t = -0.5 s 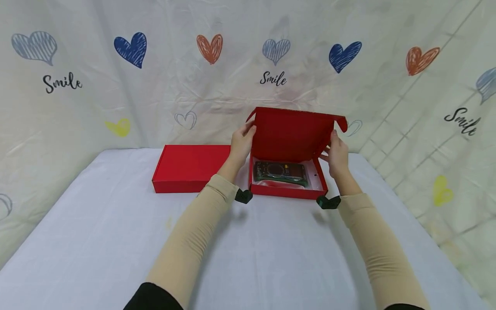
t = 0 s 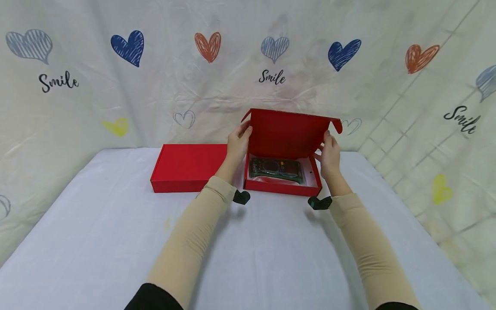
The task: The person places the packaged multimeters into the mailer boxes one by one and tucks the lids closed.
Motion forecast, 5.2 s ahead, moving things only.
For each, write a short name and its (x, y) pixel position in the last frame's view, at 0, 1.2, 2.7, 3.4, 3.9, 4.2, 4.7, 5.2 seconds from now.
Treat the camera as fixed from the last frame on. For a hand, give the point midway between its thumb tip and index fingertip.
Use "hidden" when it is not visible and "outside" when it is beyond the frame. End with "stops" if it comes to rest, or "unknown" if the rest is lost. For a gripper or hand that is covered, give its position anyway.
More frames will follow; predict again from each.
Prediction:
red cardboard mailer box: (285, 154) (285, 160) (285, 166) stops
left hand: (258, 123) (258, 130) (256, 141) (255, 136) (257, 142) (258, 144) (258, 146) (261, 155)
right hand: (333, 130) (332, 139) (331, 153) (332, 154) (334, 152) (332, 153) (331, 152) (331, 161)

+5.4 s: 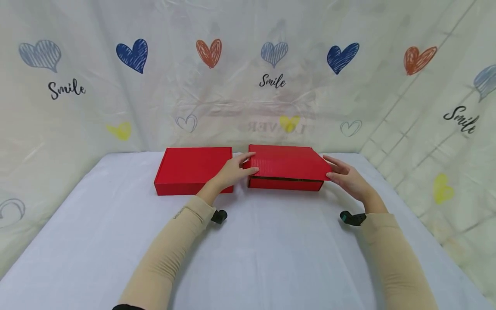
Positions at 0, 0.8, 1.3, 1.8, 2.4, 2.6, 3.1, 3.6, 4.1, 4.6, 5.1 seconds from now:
left hand: (263, 160) (265, 163) (267, 167) (267, 171) (269, 171) (270, 172) (269, 174) (269, 178) (270, 175) stops
right hand: (332, 164) (329, 165) (323, 168) (321, 171) (316, 170) (314, 170) stops

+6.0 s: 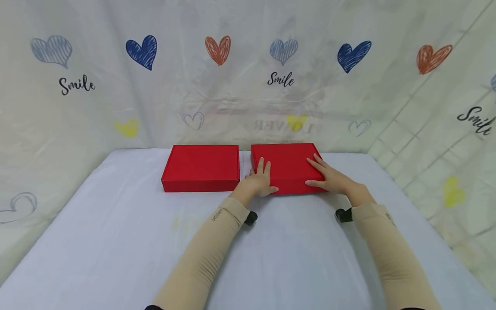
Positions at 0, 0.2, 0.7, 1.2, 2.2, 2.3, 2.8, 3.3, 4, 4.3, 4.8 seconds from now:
right hand: (314, 171) (316, 171) (326, 172) (339, 178) (339, 184) (339, 184) (340, 186) (340, 187) (341, 182) (336, 171) (318, 170)

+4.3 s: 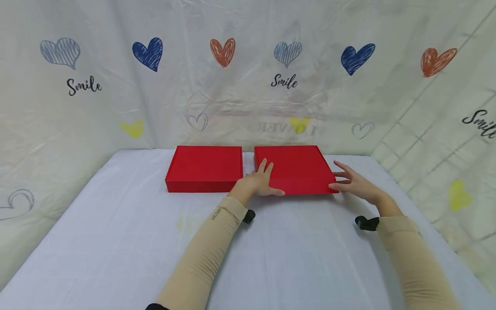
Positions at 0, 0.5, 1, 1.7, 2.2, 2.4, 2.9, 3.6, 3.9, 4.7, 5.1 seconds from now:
left hand: (284, 178) (285, 177) (283, 174) (269, 174) (270, 182) (269, 181) (269, 179) (270, 179) (270, 179) (274, 174) (285, 167)
right hand: (339, 173) (321, 172) (318, 175) (318, 177) (324, 179) stops

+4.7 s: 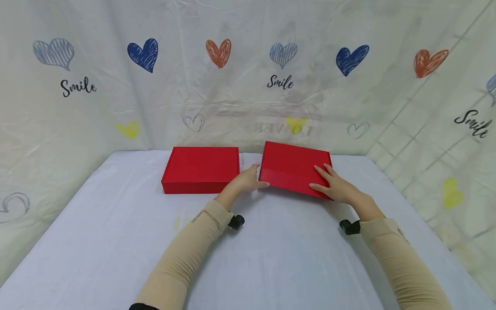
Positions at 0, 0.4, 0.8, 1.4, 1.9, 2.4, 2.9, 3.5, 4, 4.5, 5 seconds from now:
left hand: (270, 174) (282, 167) (283, 171) (279, 174) stops
right hand: (320, 177) (321, 176) (318, 175) (312, 175) stops

